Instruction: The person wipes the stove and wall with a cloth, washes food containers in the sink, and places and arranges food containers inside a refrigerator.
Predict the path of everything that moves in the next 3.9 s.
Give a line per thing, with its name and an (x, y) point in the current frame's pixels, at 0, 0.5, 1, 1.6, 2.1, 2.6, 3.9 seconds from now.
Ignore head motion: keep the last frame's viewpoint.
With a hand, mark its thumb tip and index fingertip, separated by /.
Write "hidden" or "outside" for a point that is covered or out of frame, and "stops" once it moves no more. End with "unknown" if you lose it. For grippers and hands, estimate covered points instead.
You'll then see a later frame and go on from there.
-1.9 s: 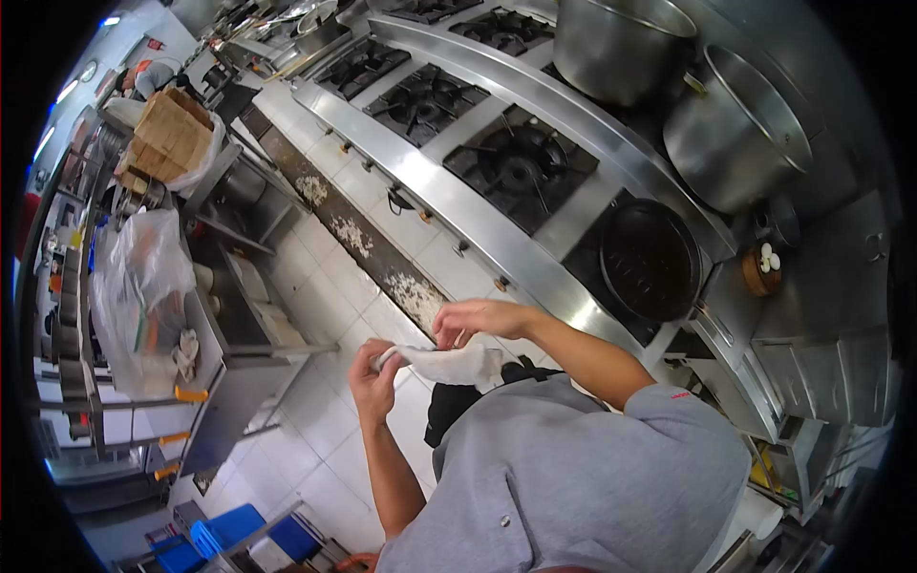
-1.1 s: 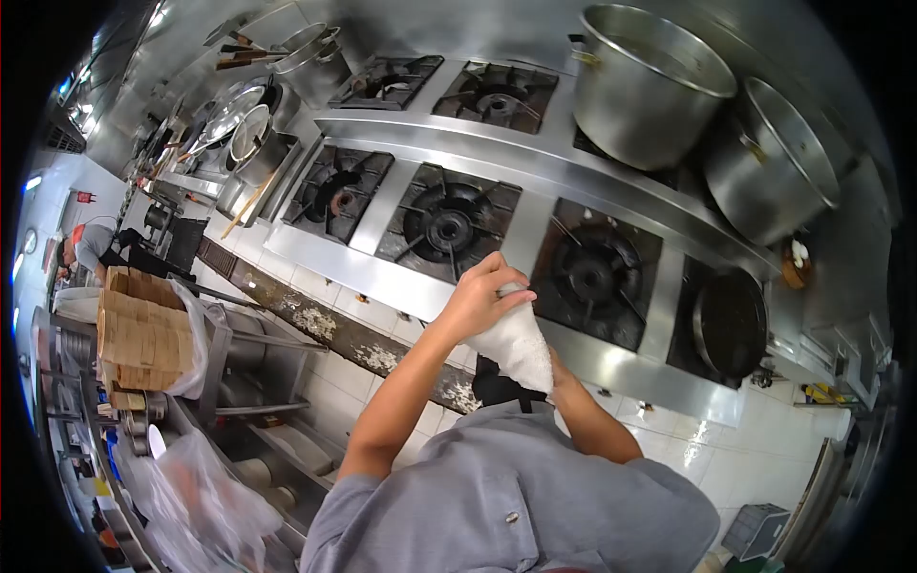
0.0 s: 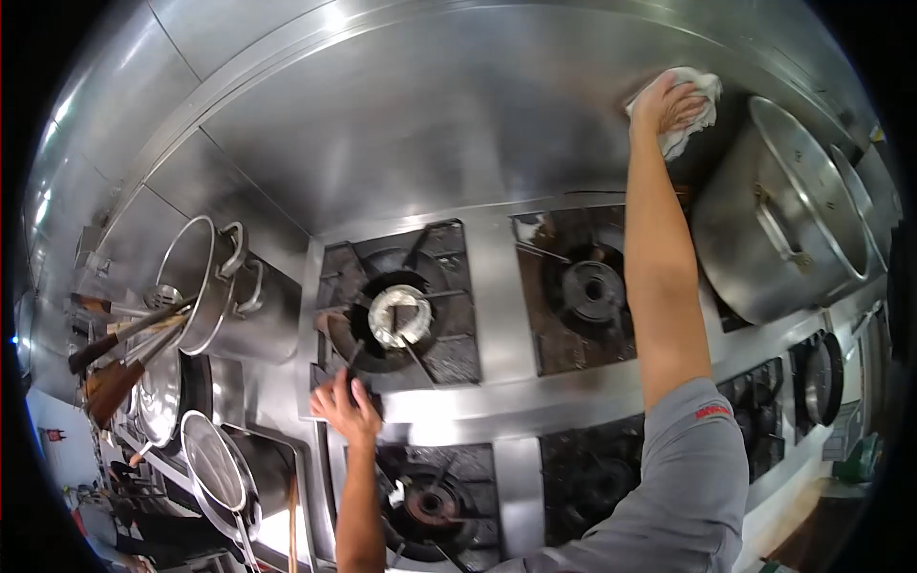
white cloth: (685, 106) (497, 52) (598, 41) (270, 179) (687, 150) (449, 177) (249, 189)
right hand: (668, 71)/(695, 87) (485, 76)/(481, 50) (559, 36)/(590, 27) (270, 188)/(251, 171) (670, 130)/(688, 134) (448, 152)/(460, 175) (263, 194)/(249, 186)

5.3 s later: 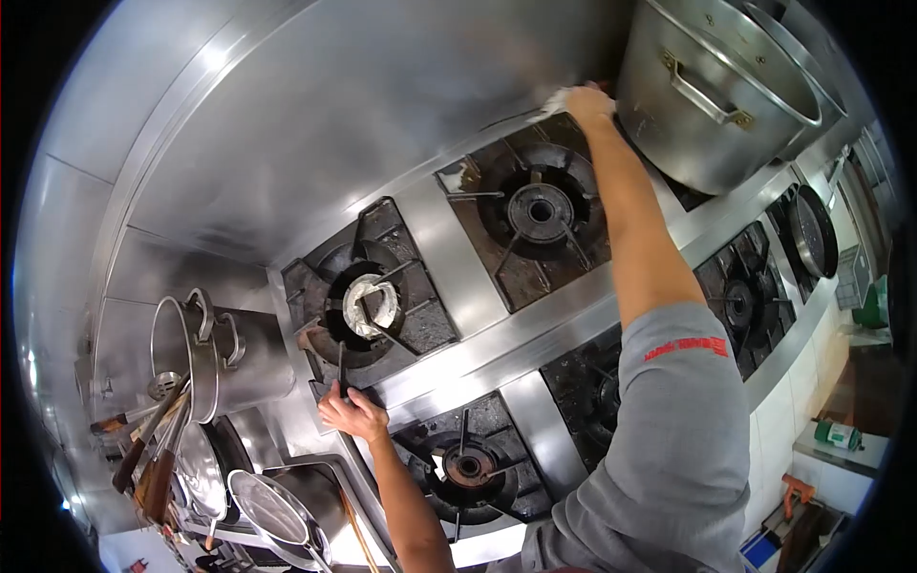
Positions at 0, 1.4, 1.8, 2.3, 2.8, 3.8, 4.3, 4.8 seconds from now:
white cloth: (570, 100) (616, 278) (430, 238) (470, 332) (351, 419) (519, 375) (750, 239) (755, 435)
left hand: (350, 387)/(335, 382) (353, 387)/(335, 382) (351, 388)/(332, 381) (349, 391)/(333, 386) (431, 564)/(430, 558) outside outside (563, 558)/(570, 548)
right hand: (568, 100)/(571, 101) (618, 292)/(613, 270) (431, 248)/(410, 230) (475, 336)/(453, 315) (359, 430)/(337, 416) (535, 374)/(513, 379) (725, 253)/(721, 246) (751, 423)/(745, 425)

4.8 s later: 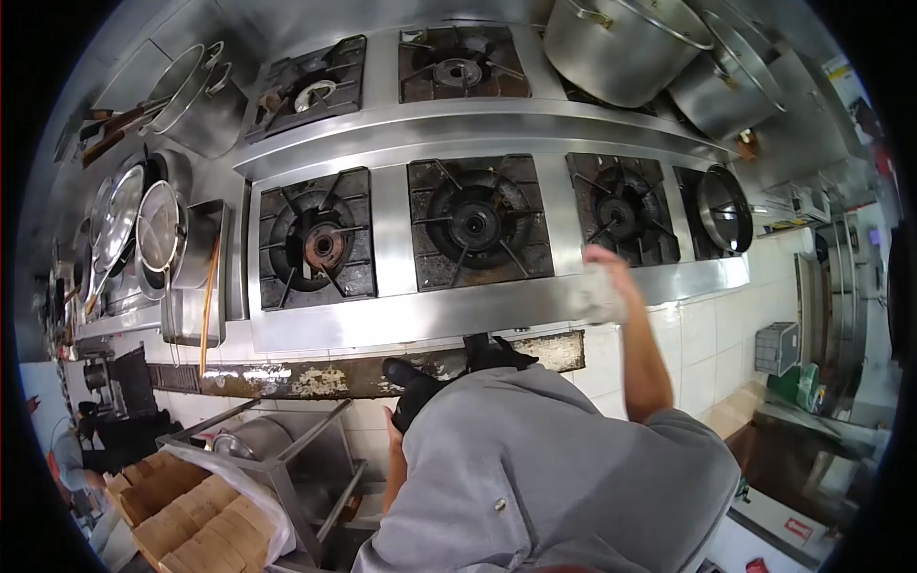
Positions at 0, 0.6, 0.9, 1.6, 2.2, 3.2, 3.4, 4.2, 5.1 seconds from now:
white cloth: (598, 294) (295, 478) (374, 554) hidden hidden outside outside hidden hidden
left hand: (377, 405)/(390, 407) (279, 469)/(284, 462) (360, 557)/(365, 551) outside (361, 413)/(371, 417) (416, 437)/(404, 433) (407, 448)/(401, 446) unknown
right hand: (589, 265)/(582, 265) (259, 403)/(258, 398) (261, 387)/(265, 383) (219, 315)/(224, 315) (447, 402)/(448, 393) (529, 423)/(525, 422) (528, 419)/(522, 418) (531, 417)/(531, 410) (530, 422)/(530, 415)

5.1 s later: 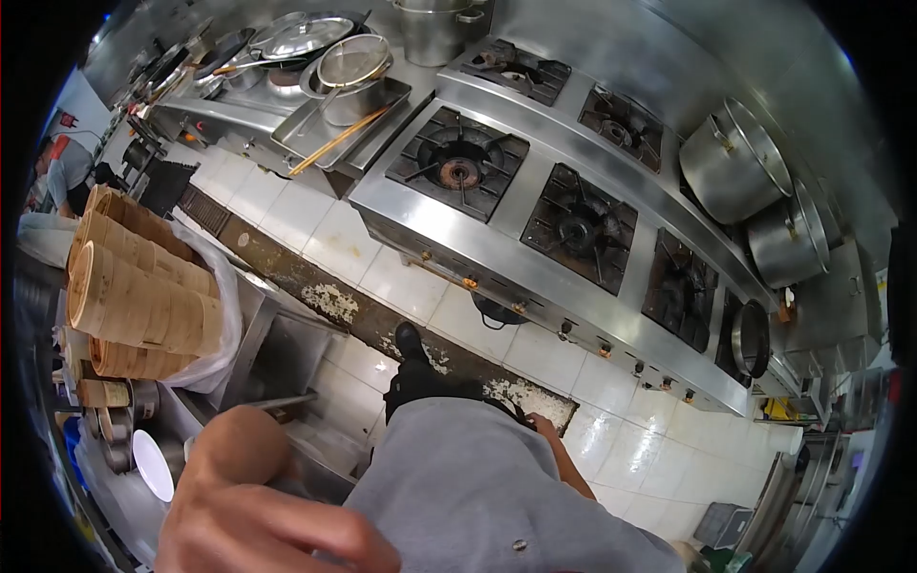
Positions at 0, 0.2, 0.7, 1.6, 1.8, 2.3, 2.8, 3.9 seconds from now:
right hand: (524, 421)/(524, 417) (522, 424)/(522, 417) (518, 401)/(520, 397) (485, 409)/(489, 405) (489, 430)/(494, 422) (506, 459)/(509, 453) (522, 440)/(526, 437) (521, 445)/(521, 447)

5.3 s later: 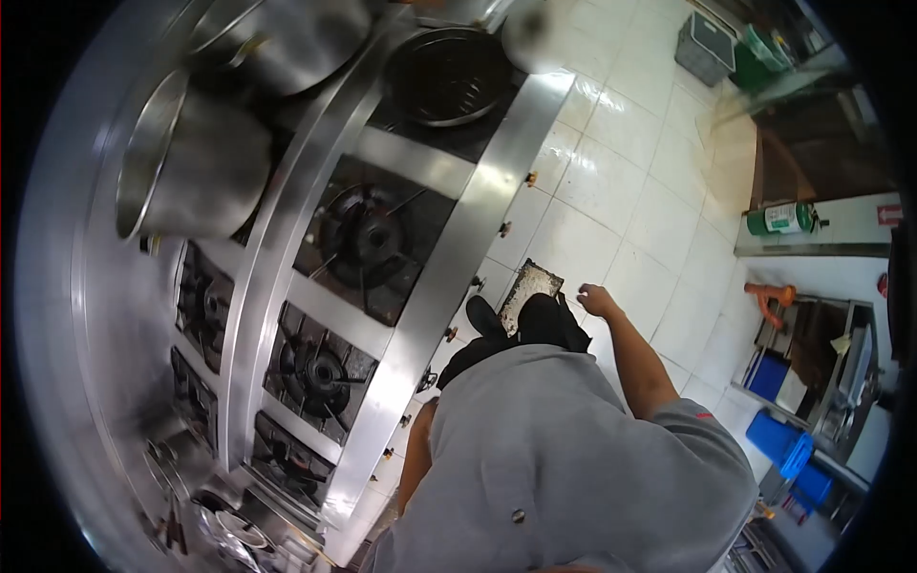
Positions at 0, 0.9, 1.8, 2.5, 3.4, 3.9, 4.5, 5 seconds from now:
left hand: (440, 400)/(443, 399) (574, 379)/(577, 383) (736, 346)/(734, 338) (779, 404)/(776, 400) (786, 459)/(783, 457) (757, 497)/(758, 493) outside outside
right hand: (576, 297)/(579, 293) (589, 205)/(593, 204) (636, 355)/(626, 356) (667, 398)/(659, 397) (792, 510)/(787, 511) outside unknown

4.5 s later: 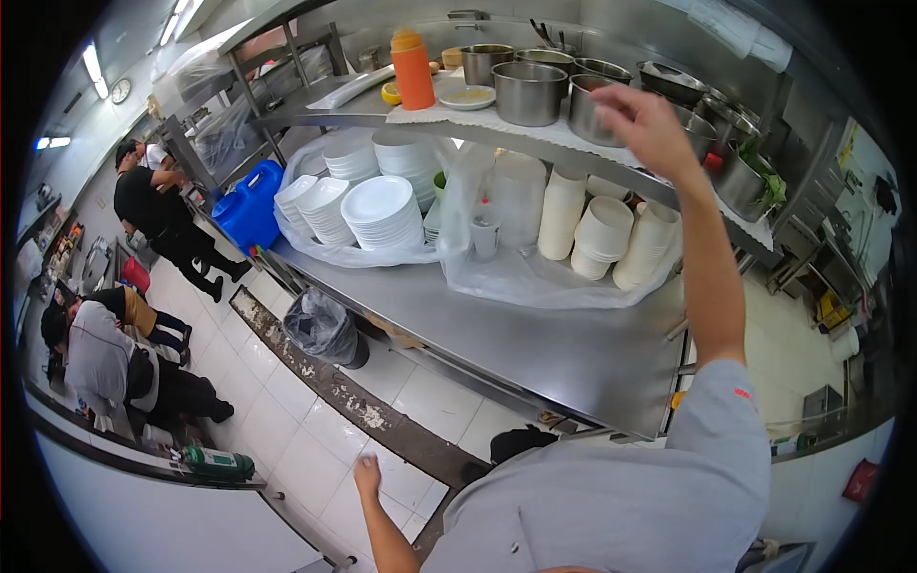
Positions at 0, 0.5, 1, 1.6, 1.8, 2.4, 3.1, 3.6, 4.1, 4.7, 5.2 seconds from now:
steel container of peeled eggs: (691, 136) (691, 136) (691, 136) (691, 136) (691, 136) (674, 132) (676, 145) (633, 260) (554, 300) (540, 289) (540, 289)
steel container of sliced carrots: (596, 109) (596, 109) (596, 109) (596, 109) (596, 109) (596, 109) (596, 109) (596, 109) (596, 109) (610, 186) (572, 302)
left hand: (374, 456)/(370, 459) (385, 387)/(383, 391) (394, 396)/(394, 399) (388, 316)/(392, 318) (400, 274)/(404, 277) (485, 148)/(497, 119) (560, 168)/(577, 134) (589, 289)/(603, 267) (531, 327)/(532, 314) (511, 332)/(528, 288) (516, 332)/(530, 310)
right hand: (600, 115)/(594, 105) (587, 52)/(577, 47) (558, 72)/(555, 65) (594, 43)/(597, 40) (605, 74)/(612, 69) (671, 141)/(693, 133) (679, 163)/(700, 164) (623, 325)/(635, 312) (615, 137)/(641, 116) (622, 174)/(649, 173) (548, 321)/(571, 323)

